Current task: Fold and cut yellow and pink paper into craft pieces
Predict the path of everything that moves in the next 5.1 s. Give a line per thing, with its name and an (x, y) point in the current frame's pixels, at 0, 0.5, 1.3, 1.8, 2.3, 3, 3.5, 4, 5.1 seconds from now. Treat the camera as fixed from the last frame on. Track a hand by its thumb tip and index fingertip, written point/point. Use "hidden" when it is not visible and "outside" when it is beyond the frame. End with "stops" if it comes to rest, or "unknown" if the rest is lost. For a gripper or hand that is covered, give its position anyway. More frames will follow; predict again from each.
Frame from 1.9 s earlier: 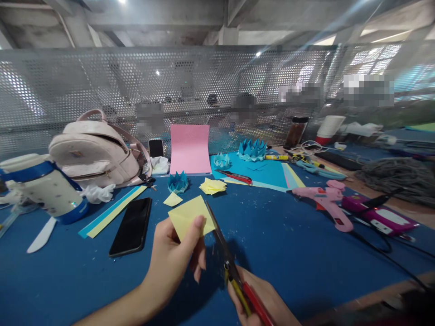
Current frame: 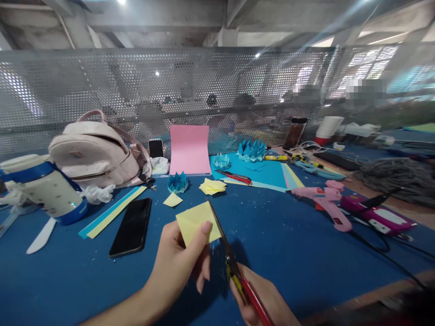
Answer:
red and yellow handled scissors: (232, 264) (233, 264) (234, 263) (235, 262) (243, 244) (252, 198) stops
folded yellow paper: (198, 224) (202, 228) (204, 230) (205, 233) (205, 230) (200, 219) (203, 224) (206, 216) (205, 229)
left hand: (213, 218)/(209, 258) (216, 222)/(209, 268) (217, 225)/(213, 266) (221, 229)/(215, 265) (219, 225)/(211, 267) (203, 210)/(216, 221) (207, 219)/(208, 221) (203, 219)/(202, 204) (198, 215)/(205, 219)
right hand: (235, 299)/(232, 298) (249, 310)/(233, 295) (250, 308)/(235, 297) (248, 304)/(230, 289) (246, 269)/(243, 273) (256, 201)/(260, 200) (206, 213)/(212, 219) (210, 208)/(215, 214) (208, 222)/(209, 224)

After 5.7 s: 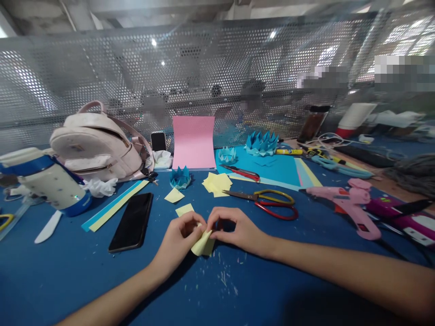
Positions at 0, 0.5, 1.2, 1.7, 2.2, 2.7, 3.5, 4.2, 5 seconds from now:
folded yellow paper: (203, 242) (202, 220) (204, 222) (205, 221) (206, 222) (206, 223) (208, 227) (203, 222) (202, 219)
left hand: (209, 224)/(208, 228) (206, 228)/(202, 215) (203, 222)/(199, 226) (204, 223)/(200, 225) (203, 222)/(198, 225) (201, 221)/(198, 226) (205, 225)/(199, 232) (200, 219)/(195, 225) (199, 216)/(192, 221)
right hand: (209, 236)/(209, 232) (209, 225)/(215, 221) (208, 226)/(211, 215) (208, 226)/(212, 217) (207, 225)/(213, 218) (209, 217)/(214, 220) (210, 214)/(217, 218) (207, 223)/(220, 226) (208, 224)/(218, 225)

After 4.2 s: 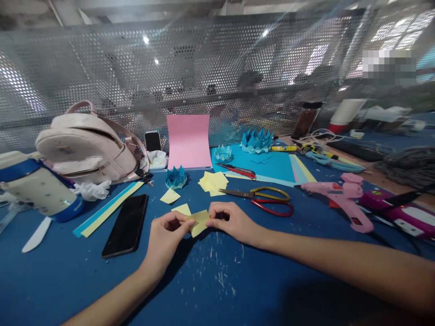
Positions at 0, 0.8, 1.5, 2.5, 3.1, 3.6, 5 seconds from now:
folded yellow paper: (198, 223) (197, 220) (204, 230) (208, 237) (208, 242) (208, 241) (205, 235)
left hand: (195, 219)/(190, 226) (194, 217)/(187, 222) (201, 223)/(191, 222) (203, 225)/(200, 223) (205, 229)/(203, 232) (206, 231)/(202, 233) (203, 224)/(199, 226)
right hand: (202, 223)/(216, 225) (203, 224)/(214, 225) (212, 214)/(202, 215) (205, 231)/(205, 230) (205, 229)/(207, 231) (205, 230)/(206, 232) (204, 223)/(207, 225)

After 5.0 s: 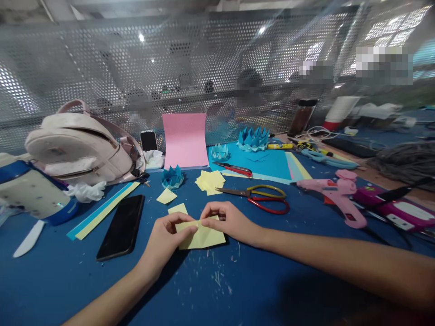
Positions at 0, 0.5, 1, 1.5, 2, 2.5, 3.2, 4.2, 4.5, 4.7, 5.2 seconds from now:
folded yellow paper: (200, 235) (203, 238) (197, 229) (198, 229) (196, 220) (196, 220) (197, 218) (199, 220) (204, 225) (205, 212) (208, 181)
left hand: (198, 224)/(195, 226) (200, 227)/(196, 231) (200, 224)/(190, 231) (200, 224)/(192, 229) (195, 220)/(192, 224) (193, 217)/(190, 225) (192, 217)/(191, 223) (192, 219)/(196, 240) (198, 228)/(204, 247) (197, 229)/(205, 243) (197, 227)/(209, 234)
right hand: (199, 223)/(203, 225) (200, 229)/(205, 227) (200, 224)/(207, 220) (199, 221)/(209, 220) (202, 217)/(211, 215) (201, 216)/(213, 215) (202, 215)/(215, 227) (198, 222)/(213, 229) (198, 229)/(206, 227) (200, 207)/(210, 212) (210, 180)/(214, 179)

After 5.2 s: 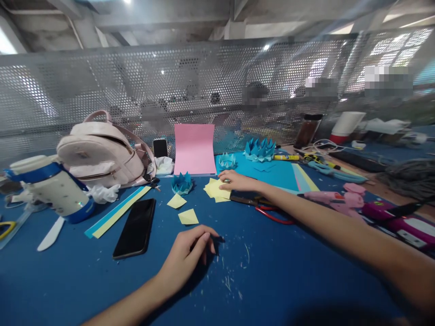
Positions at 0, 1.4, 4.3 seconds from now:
stack of yellow paper squares: (216, 191) (189, 218) (205, 211)
left hand: (211, 230)/(221, 238) (218, 254)/(230, 262) unknown
right hand: (219, 188)/(223, 187) (191, 220)/(188, 214) (204, 210)/(200, 202)

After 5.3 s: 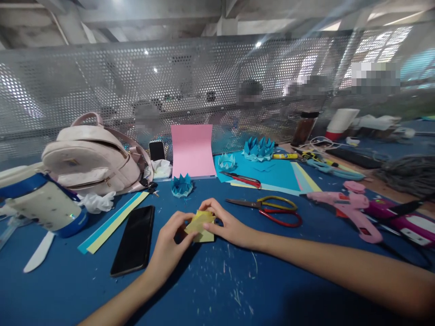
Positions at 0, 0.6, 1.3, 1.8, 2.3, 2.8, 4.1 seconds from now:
left hand: (196, 229)/(198, 221) (192, 232)/(204, 213) (198, 236)/(201, 209) (195, 237)/(201, 221) (198, 237)/(197, 232) (196, 235)/(194, 240) (197, 235)/(192, 236)
right hand: (203, 224)/(201, 212) (209, 227)/(203, 218) (208, 224)/(204, 219) (206, 227)/(202, 220) (205, 231)/(203, 227) (203, 237)/(202, 232) (205, 232)/(208, 229)

